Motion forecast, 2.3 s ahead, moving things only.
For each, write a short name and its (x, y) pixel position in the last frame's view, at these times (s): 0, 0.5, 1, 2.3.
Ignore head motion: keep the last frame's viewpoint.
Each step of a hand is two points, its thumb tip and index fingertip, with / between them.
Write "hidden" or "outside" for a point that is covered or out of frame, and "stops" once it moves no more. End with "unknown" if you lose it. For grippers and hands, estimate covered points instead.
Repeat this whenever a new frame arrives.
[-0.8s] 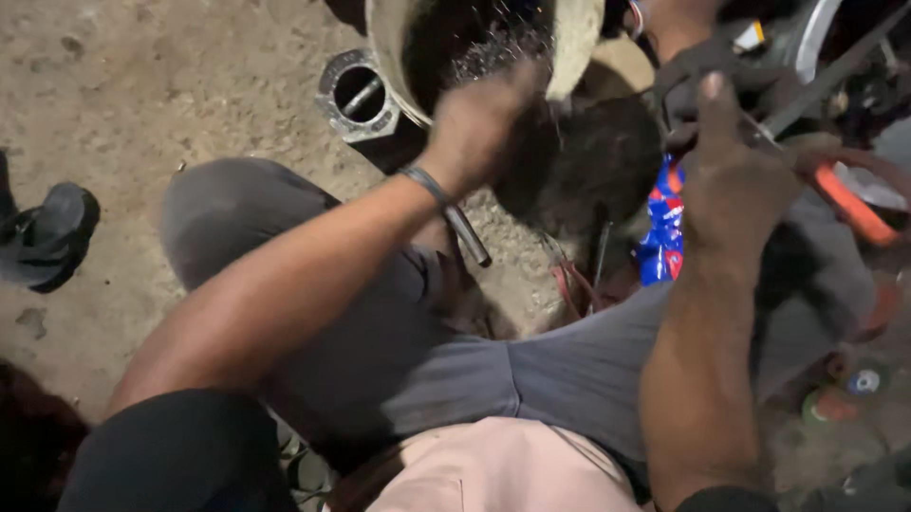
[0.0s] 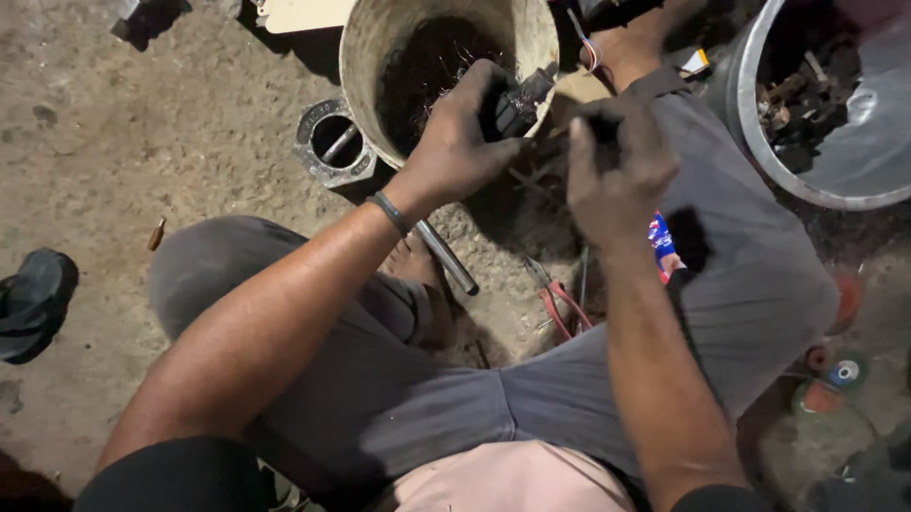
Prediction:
left hand: (524, 141)/(508, 85) (522, 155)/(513, 94) (531, 122)/(526, 94) (511, 92)/(520, 74)
right hand: (580, 130)/(589, 121) (539, 139)/(547, 126) (555, 139)/(562, 133) (553, 163)/(548, 132)

